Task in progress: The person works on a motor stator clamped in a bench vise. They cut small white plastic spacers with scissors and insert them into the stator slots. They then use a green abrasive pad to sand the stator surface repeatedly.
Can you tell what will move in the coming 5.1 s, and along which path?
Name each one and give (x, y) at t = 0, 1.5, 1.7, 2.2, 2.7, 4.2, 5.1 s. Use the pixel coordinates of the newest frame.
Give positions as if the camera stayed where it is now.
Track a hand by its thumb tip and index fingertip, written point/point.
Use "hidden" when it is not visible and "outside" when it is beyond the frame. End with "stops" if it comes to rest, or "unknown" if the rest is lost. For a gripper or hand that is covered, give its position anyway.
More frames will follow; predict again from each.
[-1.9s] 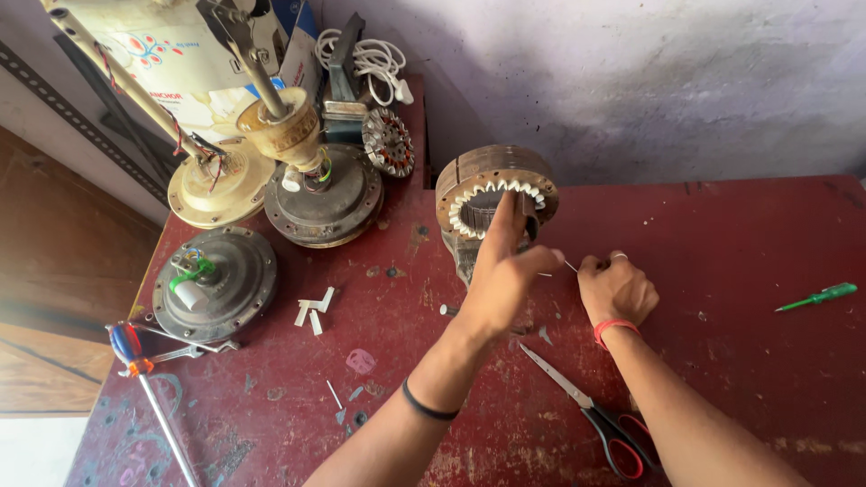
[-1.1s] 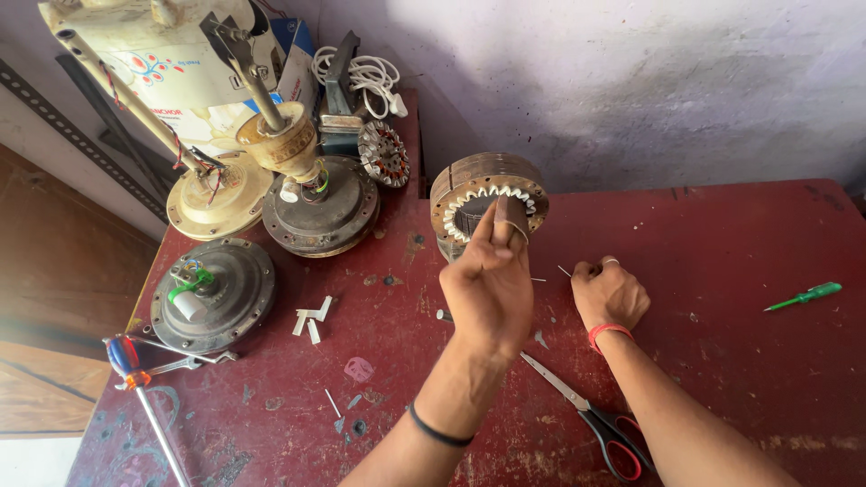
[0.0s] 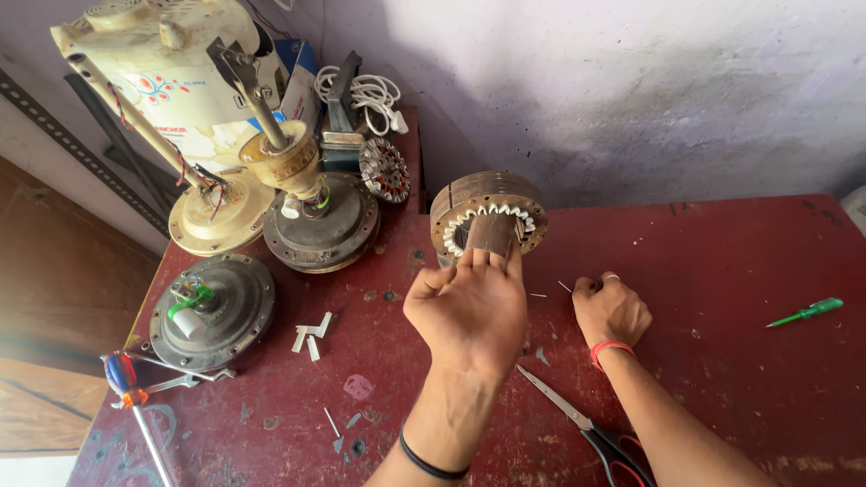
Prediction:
green sandpaper strip: (491, 234) (515, 230) (505, 222) (483, 227) (474, 227) (480, 241) (475, 233)
left hand: (457, 272)/(477, 238) (541, 286)/(503, 216) (554, 304)/(500, 221) (496, 310)/(491, 228) (518, 305)/(493, 248) (477, 250)/(445, 162) (432, 278)/(424, 272)
right hand: (590, 278)/(596, 289) (589, 278)/(599, 283) (589, 279)/(600, 288) (589, 281)/(597, 291) (589, 280)/(597, 288) (588, 282)/(592, 293) (459, 318)/(475, 233)

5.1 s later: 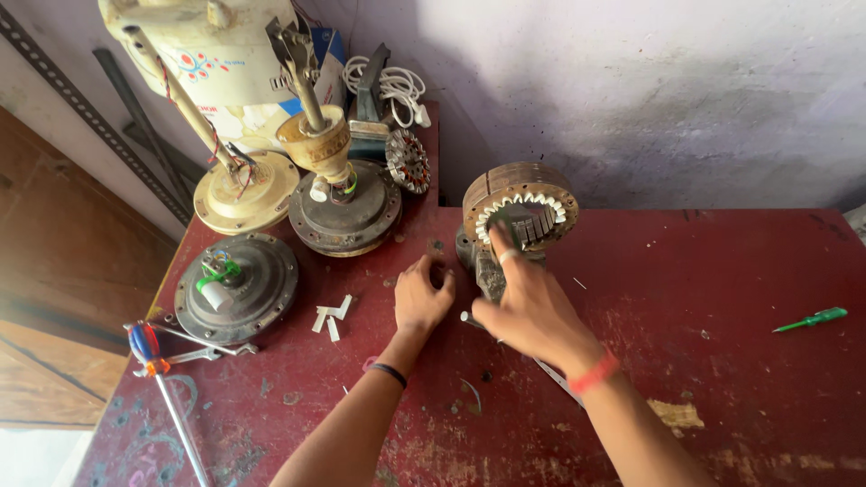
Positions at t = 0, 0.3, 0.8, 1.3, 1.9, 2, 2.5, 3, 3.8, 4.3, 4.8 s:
green sandpaper strip: (502, 227) (502, 226) (510, 220) (509, 225) (506, 221) (507, 224) (507, 219) (494, 242) (508, 220) (511, 225) (490, 241)
right hand: (484, 308)/(500, 227) (486, 305)/(507, 238) (501, 291)/(507, 225) (497, 295)/(505, 222) (492, 293)/(507, 229) (496, 293)/(510, 229) (498, 294)/(510, 229) (484, 285)/(497, 214) (495, 295)/(511, 222) (501, 297)/(509, 226) (487, 298)/(495, 231)

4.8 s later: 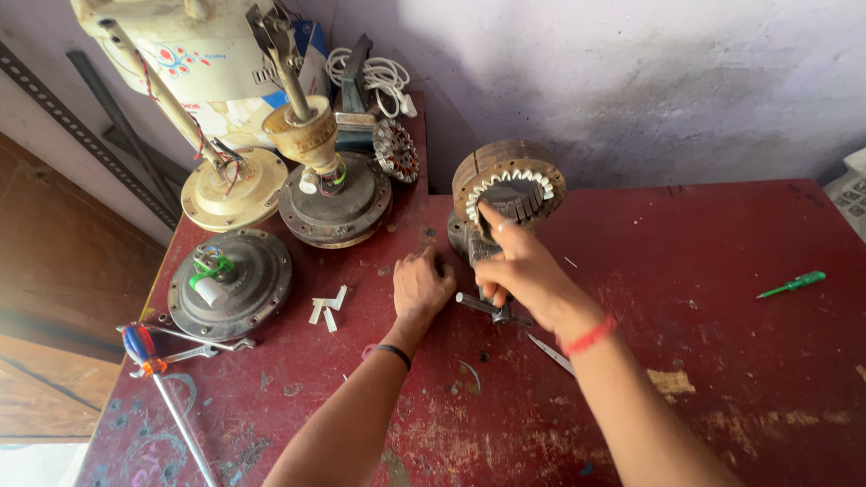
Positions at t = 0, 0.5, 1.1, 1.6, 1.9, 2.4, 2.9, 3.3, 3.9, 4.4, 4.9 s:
green sandpaper strip: (484, 221) (491, 209) (501, 201) (499, 201) (500, 204) (503, 195) (505, 192) (505, 197) (498, 196) (509, 196) (495, 211)
left hand: (446, 266)/(440, 262) (448, 269)/(441, 266) (78, 282)/(44, 260) unknown
right hand: (484, 277)/(489, 212) (488, 252)/(495, 196) (495, 270)/(500, 195) (494, 273)/(500, 198) (496, 277)/(501, 202) (501, 271)/(498, 199) (496, 269)/(505, 195) (501, 271)/(504, 201) (485, 262)/(496, 192) (525, 270)/(512, 212) (482, 273)/(492, 195)

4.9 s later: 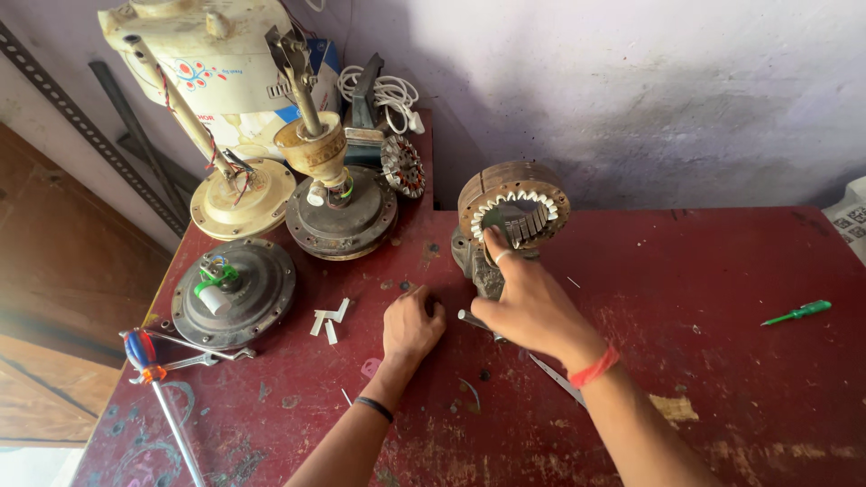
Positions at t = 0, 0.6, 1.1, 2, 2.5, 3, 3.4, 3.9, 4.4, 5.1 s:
green sandpaper strip: (495, 230) (506, 221) (503, 215) (505, 213) (503, 214) (497, 215) (494, 217) (504, 214) (509, 220) (505, 212)
right hand: (480, 291)/(493, 214) (506, 300)/(511, 229) (494, 280)/(498, 217) (503, 291)/(506, 229) (497, 285)/(509, 223) (482, 283)/(496, 218) (481, 280)/(492, 206) (508, 282)/(507, 225) (511, 289)/(513, 220) (503, 287)/(507, 221)

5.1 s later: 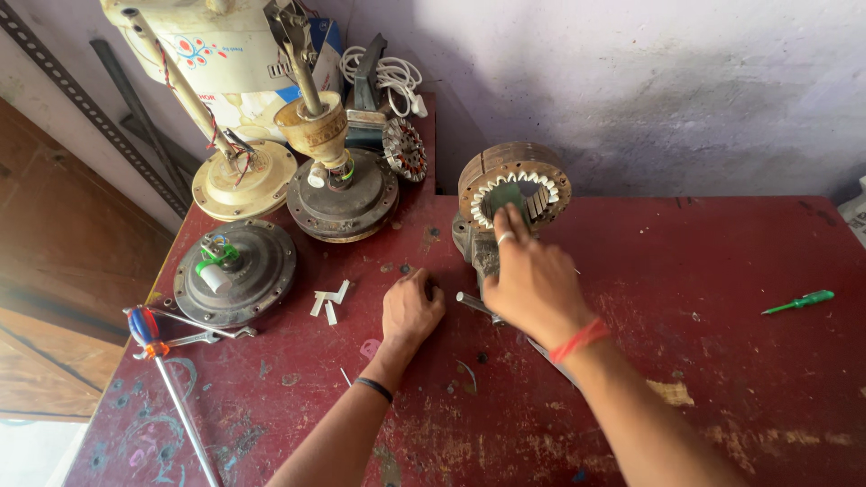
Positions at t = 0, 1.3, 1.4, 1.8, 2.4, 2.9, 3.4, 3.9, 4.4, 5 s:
green sandpaper strip: (506, 202) (487, 206) (493, 203) (491, 206) (491, 213) (490, 209) (484, 209) (486, 211) (504, 216) (493, 212)
right hand: (502, 277)/(507, 210) (491, 247)/(497, 194) (484, 250)/(498, 190) (496, 239)/(505, 201) (504, 281)/(505, 215) (481, 283)/(498, 208) (475, 282)/(497, 213) (477, 262)/(489, 196) (517, 302)/(517, 224) (479, 271)/(493, 184)

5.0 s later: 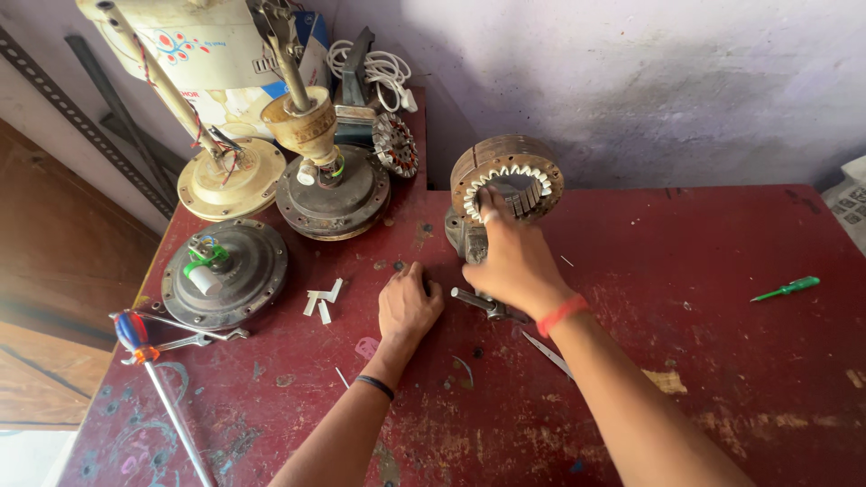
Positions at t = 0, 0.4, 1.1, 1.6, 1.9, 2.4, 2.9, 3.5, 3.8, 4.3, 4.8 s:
green sandpaper strip: (486, 202) (485, 188) (505, 190) (507, 193) (478, 213) (497, 201) (605, 280) (602, 313) stops
scissors with red and black handles: (552, 357) (552, 357) (552, 357) (552, 357) (552, 357) (552, 357) (552, 357) (565, 358) (592, 384) (586, 389) (553, 385)
small white plastic spacer: (334, 289) (334, 289) (334, 289) (334, 289) (334, 289) (334, 289) hidden hidden hidden (386, 300) (415, 293)
left hand: (433, 283)/(423, 282) (433, 283)/(422, 281) (430, 280)/(420, 279) (430, 284)/(420, 281) (429, 283)/(419, 281) (433, 285)/(423, 282) (372, 290)/(355, 273) (357, 294)/(356, 286) (358, 296)/(361, 285) (374, 303)/(385, 283) (407, 295)/(416, 278)
right hand: (474, 262)/(486, 173) (493, 244)/(486, 189) (537, 218)/(525, 194) (545, 223)/(534, 201) (468, 277)/(481, 193) (511, 257)/(500, 200) (636, 317)/(634, 296) (545, 366)/(544, 340) (544, 368)/(536, 350) (540, 376)/(534, 364) (494, 362)/(495, 361)

